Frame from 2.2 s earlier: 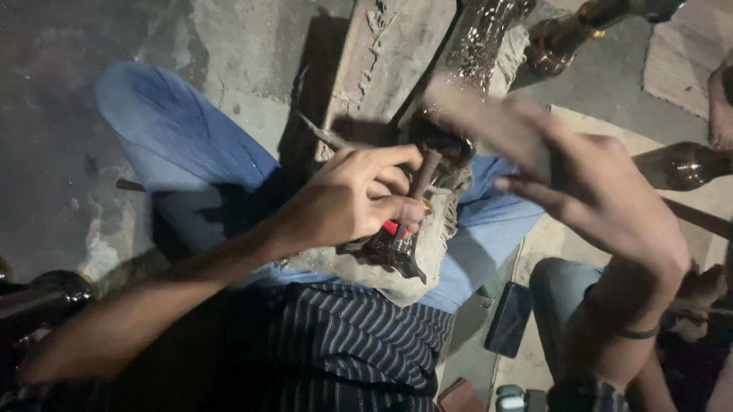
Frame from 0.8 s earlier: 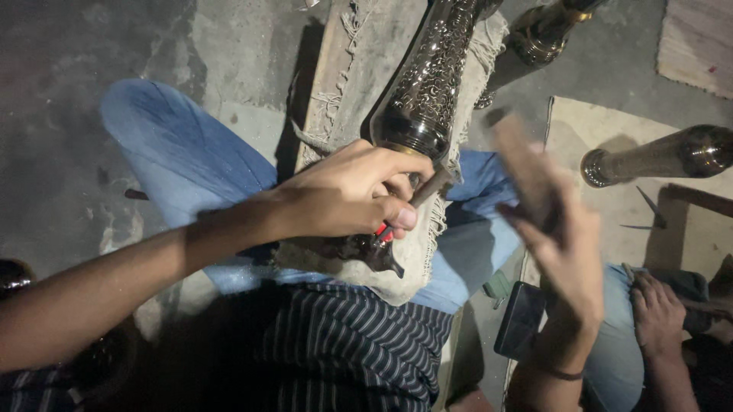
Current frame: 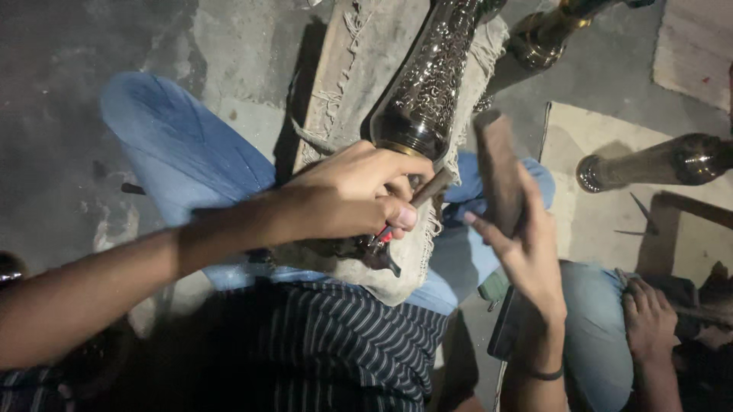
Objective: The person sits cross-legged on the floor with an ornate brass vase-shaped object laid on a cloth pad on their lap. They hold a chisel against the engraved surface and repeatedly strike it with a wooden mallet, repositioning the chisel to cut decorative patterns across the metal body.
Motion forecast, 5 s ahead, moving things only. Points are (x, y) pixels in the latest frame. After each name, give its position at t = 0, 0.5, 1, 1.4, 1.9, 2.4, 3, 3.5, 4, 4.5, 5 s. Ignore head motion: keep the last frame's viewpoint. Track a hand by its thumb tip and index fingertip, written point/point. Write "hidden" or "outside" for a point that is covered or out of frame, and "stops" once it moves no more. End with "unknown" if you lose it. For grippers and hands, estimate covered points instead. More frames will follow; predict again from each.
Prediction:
metal chisel with red band: (417, 200) (400, 186) (383, 183) (379, 154) (418, 194) (410, 194) (417, 201) (417, 204) (422, 199) (415, 189) (420, 191)
wooden mallet stick: (499, 174) (554, 66) (455, 135) (500, 107) (520, 163) (574, 138) (458, 187) (474, 208) (515, 177) (455, 169) (487, 166)
left hand: (410, 219)/(435, 188) (396, 205)/(412, 179) (385, 203)/(383, 181) (394, 183)/(388, 165) (411, 218)/(433, 170) (409, 214)/(424, 164) (407, 222)/(421, 196) (409, 224)/(419, 196) (419, 221)/(439, 167) (415, 213)/(410, 194) (415, 215)/(410, 200)
right hand: (476, 223)/(510, 168) (495, 147)/(566, 66) (482, 174)/(452, 95) (494, 174)/(510, 86) (465, 198)/(498, 160) (498, 179)/(553, 146) (441, 217)/(469, 163) (441, 237)/(475, 192) (462, 201)/(501, 161) (456, 188)/(478, 146) (458, 188)/(501, 130)

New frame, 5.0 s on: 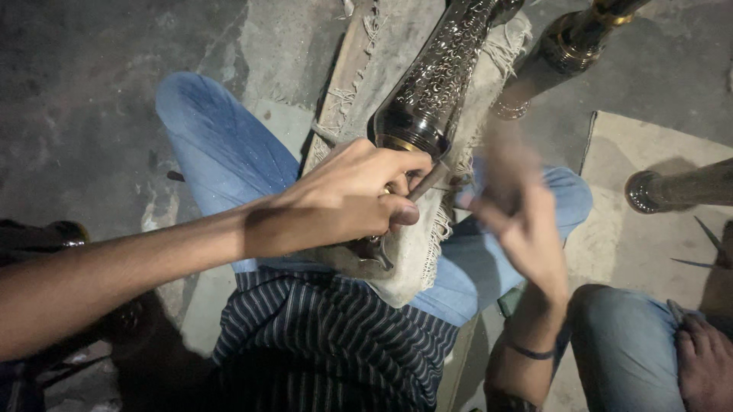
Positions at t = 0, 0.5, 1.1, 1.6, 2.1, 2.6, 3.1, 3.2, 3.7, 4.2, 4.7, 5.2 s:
metal chisel with red band: (418, 190) (436, 208) (435, 208) (436, 216) (433, 197) (425, 191) (438, 201) (438, 200) (448, 194) (454, 195) (429, 148) (291, 88)
wooden mallet stick: (504, 174) (478, 206) (499, 202) (503, 210) (521, 168) (505, 133) (491, 169) (492, 169) (508, 182) (485, 222) (509, 216) (514, 219)
left hand: (410, 213)/(410, 200) (414, 223)/(435, 210) (411, 214)/(411, 211) (406, 217)/(414, 221) (430, 217)/(435, 191) (418, 217)/(424, 199) (418, 220)/(421, 203) (417, 216)/(425, 201) (409, 208)/(419, 201) (415, 214)/(424, 207) (423, 165)/(443, 121) (305, 95)/(301, 80)
right hand: (474, 195)/(520, 137) (445, 239)/(484, 189) (471, 218)/(535, 186) (450, 236)/(501, 195) (475, 202)/(531, 152) (470, 203)/(489, 135) (456, 209)/(499, 157) (459, 208)/(503, 158) (461, 217)/(499, 166) (458, 246)/(492, 203) (470, 239)/(494, 216) (482, 226)/(503, 212)

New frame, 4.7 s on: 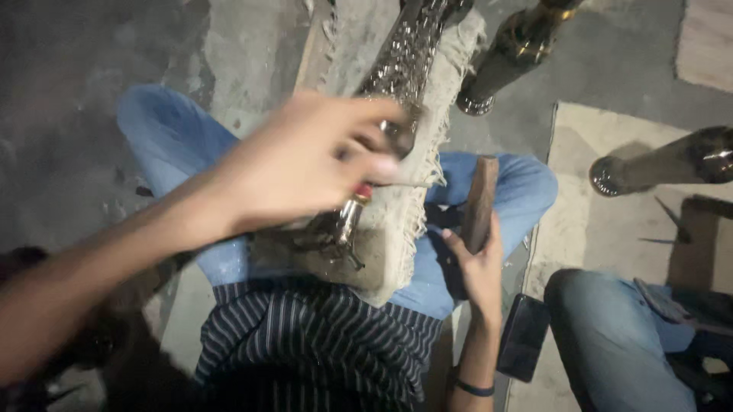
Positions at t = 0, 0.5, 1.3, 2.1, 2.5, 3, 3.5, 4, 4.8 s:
metal chisel with red band: (389, 147) (252, 97) (399, 68) (446, 83) (448, 94) (447, 104) (449, 125) (455, 155) (445, 147)
wooden mallet stick: (479, 208) (484, 211) (398, 313) (546, 48) (576, 78) (686, 56) (576, 133) (655, 240) (516, 238)
engraved black and brass vase: (389, 97) (389, 97) (393, 125) (392, 107) stops
left hand: (384, 164)/(400, 120) (266, 103)/(262, 89) (398, 96)/(406, 66) (415, 98)/(458, 73) (417, 97)/(460, 78) (423, 110)/(466, 88) (429, 121)/(478, 111) (418, 142)/(477, 140) (420, 133)/(452, 156)
right hand: (443, 233)/(465, 209) (455, 220)/(474, 205) (387, 311)/(411, 285) (530, 109)/(543, 7) (566, 124)/(594, 42) (568, 137)/(708, 32) (559, 191)/(585, 85) (573, 226)/(626, 213) (502, 240)/(548, 207)

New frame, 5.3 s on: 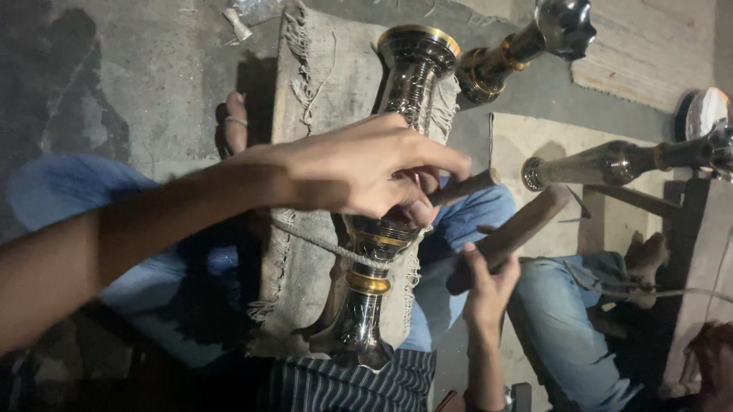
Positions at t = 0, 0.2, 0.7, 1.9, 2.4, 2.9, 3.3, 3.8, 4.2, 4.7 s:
metal chisel with red band: (454, 192) (454, 200) (450, 195) (393, 160) (407, 165) (396, 167) (386, 176) (387, 169) (385, 171) (404, 165)
wooden mallet stick: (513, 235) (582, 233) (597, 205) (507, 85) (483, 105) (485, 32) (442, 100) (446, 76) (467, 44) (466, 80)
left hand: (418, 193)/(463, 169) (430, 202)/(483, 188) (412, 194)/(452, 185) (396, 183)/(389, 147) (399, 181)/(412, 147) (383, 181)/(389, 170) (385, 188)/(388, 177) (395, 188)/(389, 174) (396, 189)/(381, 173) (410, 183)/(402, 158)
right hand: (469, 245)/(484, 229) (535, 248)/(572, 218) (548, 205)/(641, 148) (535, 165)/(533, 45) (527, 138)/(532, 70) (521, 108)/(534, 46) (505, 121)/(468, 45) (509, 123)/(494, 28) (527, 114)/(520, 52) (517, 98)/(500, 33)

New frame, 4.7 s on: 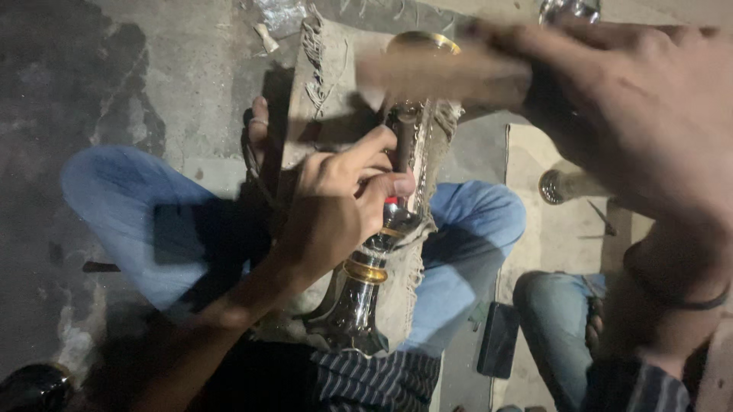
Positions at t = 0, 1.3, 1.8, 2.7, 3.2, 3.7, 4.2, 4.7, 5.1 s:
metal chisel with red band: (404, 158) (462, 198) (464, 237) (405, 168) (428, 185) (453, 210) (458, 241) (458, 216) (432, 178)
wooden mallet stick: (464, 78) (644, 196) (596, 274) (607, 138) (544, 123) (617, 235) (548, 265) (536, 278) (527, 233)
left hand: (410, 175)/(402, 151) (420, 187)/(472, 178) (432, 228)/(481, 234) (407, 194)/(399, 174) (407, 192)/(425, 174) (422, 221)/(469, 198) (426, 239)/(487, 228) (431, 208)/(479, 213) (403, 188)/(428, 176)
right hand: (514, 94)/(495, 33) (558, 215)/(658, 152) (505, 257)/(562, 235) (548, 177)/(609, 135) (552, 165)/(575, 90) (565, 246)/(632, 206) (518, 263)/(584, 247) (483, 267)/(526, 254) (475, 237)/(495, 223)

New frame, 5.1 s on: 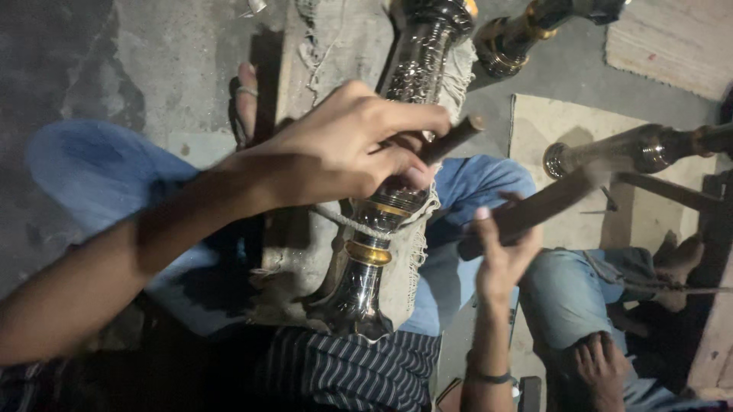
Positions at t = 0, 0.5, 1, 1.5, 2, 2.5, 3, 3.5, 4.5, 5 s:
metal chisel with red band: (441, 147) (443, 142) (414, 142) (372, 156) (380, 136) (454, 178) (449, 187) (426, 173) (353, 147) (432, 151)
wooden mallet stick: (536, 208) (672, 85) (682, 38) (427, 95) (610, 129) (577, 159) (610, 172) (581, 154) (426, 77) (631, 71)
left hand: (409, 157)/(436, 144) (400, 144)/(442, 125) (395, 164)/(396, 147) (369, 170)/(363, 158) (379, 158)/(384, 136) (415, 177)/(472, 158) (428, 199)/(452, 182) (399, 177)/(436, 170) (368, 158)/(365, 161) (410, 166)/(428, 145)
right hand: (481, 213)/(502, 198) (562, 127)/(620, 69) (609, 106)/(590, 47) (499, 81)/(478, 44) (540, 162)/(618, 104) (529, 185)/(562, 158) (579, 162)/(592, 116) (581, 146)/(586, 100) (515, 57)/outside (584, 104)/(634, 47)

